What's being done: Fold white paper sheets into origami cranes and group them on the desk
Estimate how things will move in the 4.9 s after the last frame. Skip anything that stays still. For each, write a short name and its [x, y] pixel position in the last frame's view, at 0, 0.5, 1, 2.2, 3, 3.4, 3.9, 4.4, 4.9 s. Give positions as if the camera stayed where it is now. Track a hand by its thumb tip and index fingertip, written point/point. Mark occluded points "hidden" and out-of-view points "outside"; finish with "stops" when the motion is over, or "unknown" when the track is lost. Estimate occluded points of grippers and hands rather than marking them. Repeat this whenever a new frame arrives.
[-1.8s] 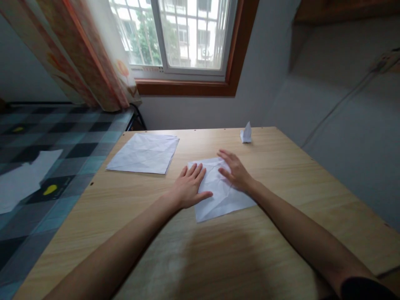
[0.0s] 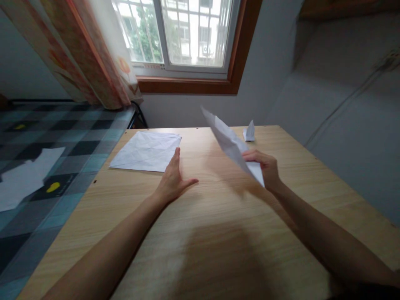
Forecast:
white paper sheet: [233, 148] [216, 177] [213, 170] [215, 173] [204, 175] [204, 174] stops
left hand: [196, 179]/[179, 148] [192, 188]/[203, 181] [189, 171]/[179, 148] [197, 180]/[196, 166] [204, 190]/[203, 190] [209, 195]/[204, 189] [204, 187]/[200, 189] [201, 185]/[209, 180] [208, 191]/[209, 178]
right hand: [241, 165]/[242, 163] [232, 187]/[230, 182] [233, 170]/[239, 154] [228, 184]/[228, 165] [220, 200]/[218, 192] [224, 194]/[220, 196] [222, 188]/[216, 179] [222, 183]/[217, 180] [222, 188]/[223, 191]

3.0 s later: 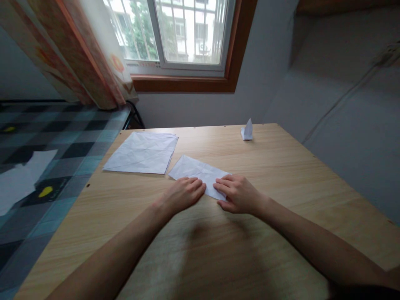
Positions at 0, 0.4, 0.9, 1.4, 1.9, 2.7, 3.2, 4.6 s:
white paper sheet: [201, 176] [201, 174] [199, 172] [199, 173] [198, 174] [213, 179] [217, 180] [207, 182]
left hand: [202, 191]/[201, 191] [207, 196]/[202, 191] [202, 189]/[197, 191] [198, 187]/[207, 181] [206, 192]/[207, 178] [203, 186]/[204, 184] [205, 188]/[200, 191] [198, 186]/[204, 186]
right hand: [218, 202]/[216, 193] [222, 195]/[218, 197] [220, 189]/[214, 180] [220, 183]/[215, 181] [220, 188]/[221, 192] [224, 189]/[222, 186] [230, 182]/[226, 183] [218, 197]/[217, 195]

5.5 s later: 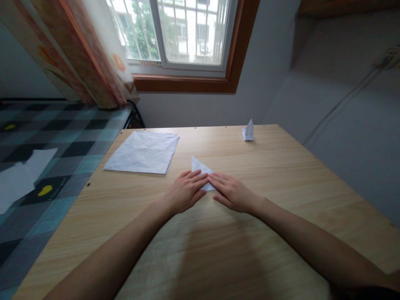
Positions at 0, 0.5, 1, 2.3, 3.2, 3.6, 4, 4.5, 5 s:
white paper sheet: [202, 176] [204, 177] [204, 174] [213, 179] [209, 178] [212, 177] [210, 179] [213, 179] [210, 178]
left hand: [205, 191]/[210, 181] [206, 192]/[209, 181] [199, 184]/[204, 182] [216, 195]/[205, 165] [215, 194]/[209, 162] [216, 197]/[210, 164] [203, 183]/[203, 160] [201, 188]/[207, 185] [202, 187]/[206, 185]
right hand: [213, 197]/[206, 181] [228, 190]/[224, 191] [226, 179]/[223, 172] [213, 175]/[216, 179] [206, 181]/[210, 169] [211, 179]/[213, 171] [215, 177]/[212, 169] [216, 176]/[214, 169] [203, 189]/[208, 163]

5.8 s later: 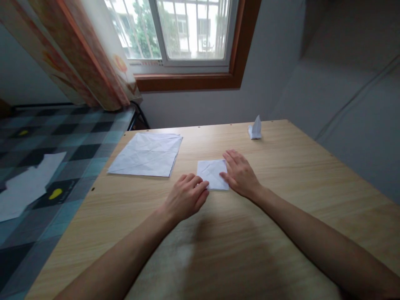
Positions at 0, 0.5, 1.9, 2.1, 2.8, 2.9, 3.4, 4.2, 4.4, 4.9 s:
white paper sheet: [212, 174] [211, 177] [210, 182] [212, 187] [211, 186] [211, 186] [211, 186] [211, 186] [212, 186] [208, 187]
left hand: [207, 190]/[208, 186] [204, 191]/[204, 173] [201, 190]/[207, 188] [203, 190]/[206, 184] [203, 191]/[208, 179] [203, 190]/[208, 179] [205, 196]/[208, 179] [206, 197]/[208, 178] [206, 199]/[208, 178] [197, 186]/[202, 167]
right hand: [221, 172]/[222, 156] [218, 196]/[214, 171] [219, 193]/[215, 196] [214, 206]/[214, 211] [225, 185]/[217, 186] [219, 184]/[218, 187] [221, 193]/[215, 192] [218, 192]/[214, 196] [226, 186]/[222, 191] [216, 201]/[222, 198]

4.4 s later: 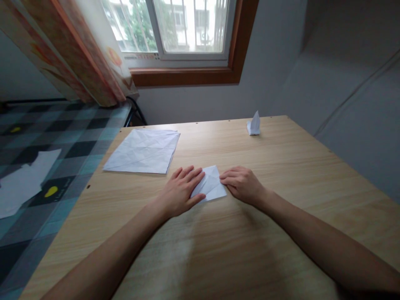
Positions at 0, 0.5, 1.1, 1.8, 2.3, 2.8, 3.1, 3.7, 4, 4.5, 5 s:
white paper sheet: [209, 183] [205, 184] [209, 175] [208, 174] [207, 174] stops
left hand: [203, 195]/[205, 175] [194, 183]/[199, 164] [201, 187]/[199, 180] [199, 183]/[197, 185] [197, 182]/[195, 187] [200, 185]/[193, 189] [203, 187]/[194, 185] [190, 183]/[190, 186] [198, 184]/[193, 190] [198, 190]/[200, 188] [196, 187]/[198, 183]
right hand: [223, 183]/[219, 188] [213, 198]/[219, 195] [226, 173]/[220, 172] [229, 169]/[224, 168] [219, 188]/[214, 185] [223, 180]/[218, 183] [220, 182]/[214, 181] [211, 188]/[212, 188] [200, 204]/[196, 188] [205, 195]/[201, 188] [219, 187]/[220, 191]

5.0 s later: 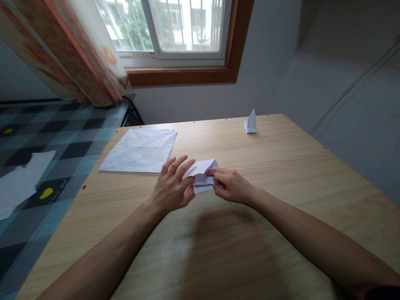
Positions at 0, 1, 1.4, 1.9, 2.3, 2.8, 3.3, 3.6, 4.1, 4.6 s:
white paper sheet: [202, 175] [203, 176] [205, 172] [206, 175] [206, 172] [210, 180] [211, 178] [211, 176] [208, 182] [208, 181]
left hand: [193, 185]/[195, 182] [188, 174]/[194, 164] [199, 183]/[200, 179] [198, 191]/[203, 183] [205, 197]/[204, 187] [203, 197]/[209, 185] [204, 199]/[208, 185] [205, 200]/[210, 184] [208, 210]/[208, 170] [207, 201]/[210, 183]
right hand: [216, 186]/[217, 189] [206, 197]/[197, 189] [209, 193]/[199, 187] [211, 185]/[214, 188] [207, 182]/[204, 182] [212, 175]/[211, 152] [214, 168]/[214, 170] [216, 169]/[213, 157] [210, 187]/[204, 179] [211, 178]/[207, 164]

